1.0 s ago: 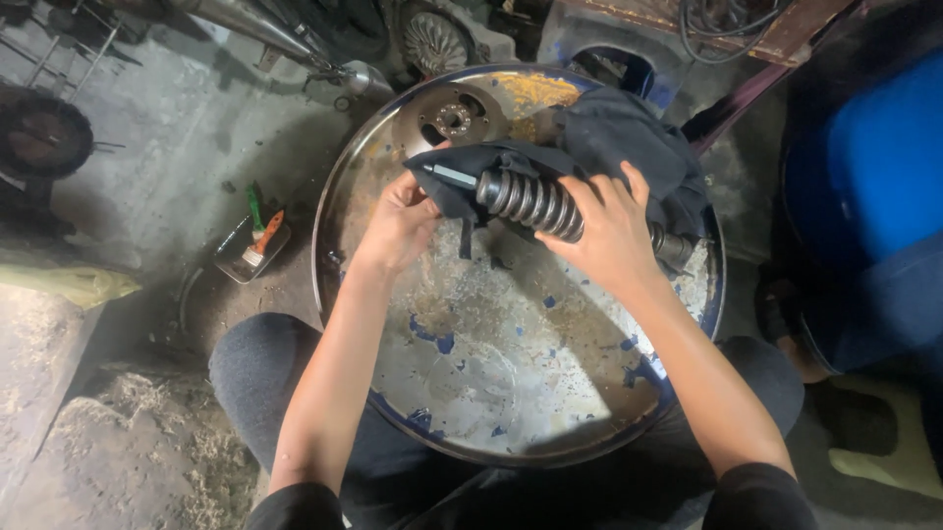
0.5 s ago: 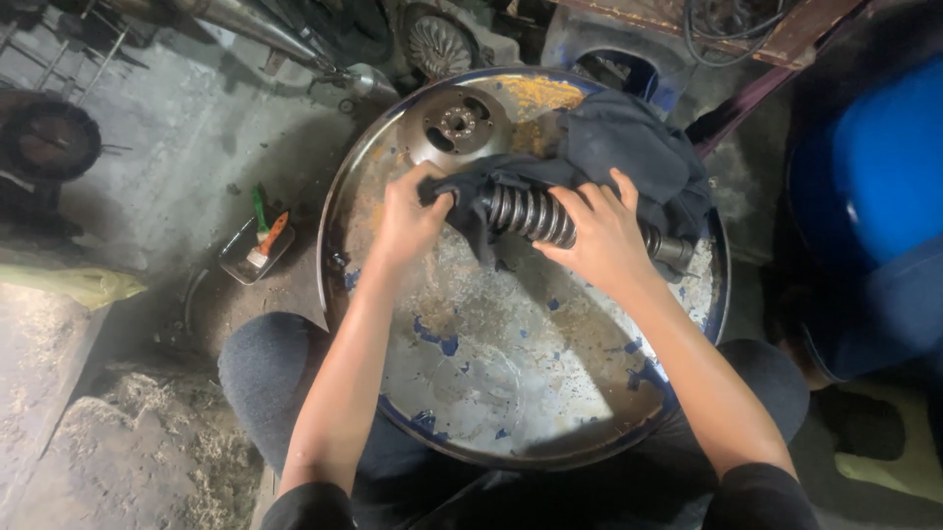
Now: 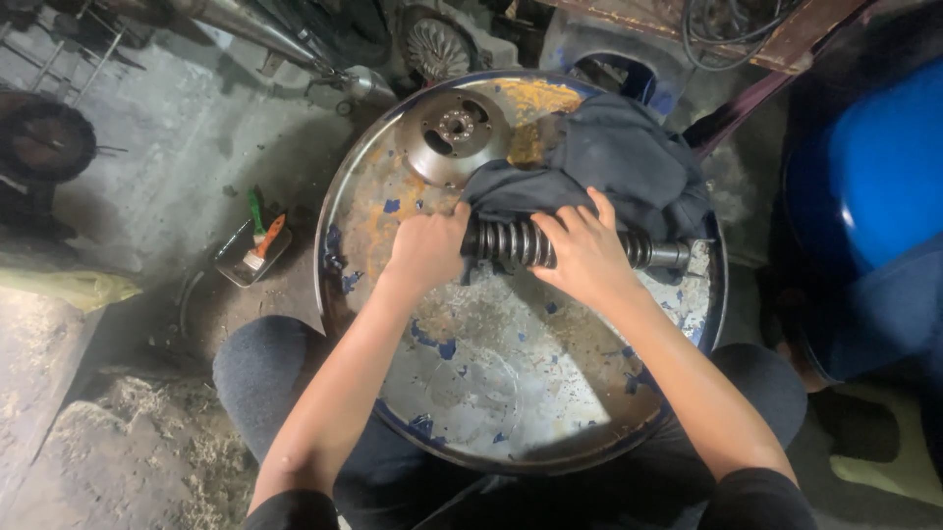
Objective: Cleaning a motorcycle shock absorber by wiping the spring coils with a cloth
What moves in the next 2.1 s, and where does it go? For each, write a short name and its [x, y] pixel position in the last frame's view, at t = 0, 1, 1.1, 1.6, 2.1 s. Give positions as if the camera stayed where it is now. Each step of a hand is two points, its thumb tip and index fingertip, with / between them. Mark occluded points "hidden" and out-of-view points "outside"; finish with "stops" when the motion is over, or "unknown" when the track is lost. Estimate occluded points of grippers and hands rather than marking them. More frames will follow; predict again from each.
left hand: [446, 253]/[460, 215] [436, 218]/[448, 212] [441, 218]/[449, 202] [438, 216]/[434, 222] [447, 251]/[447, 242]

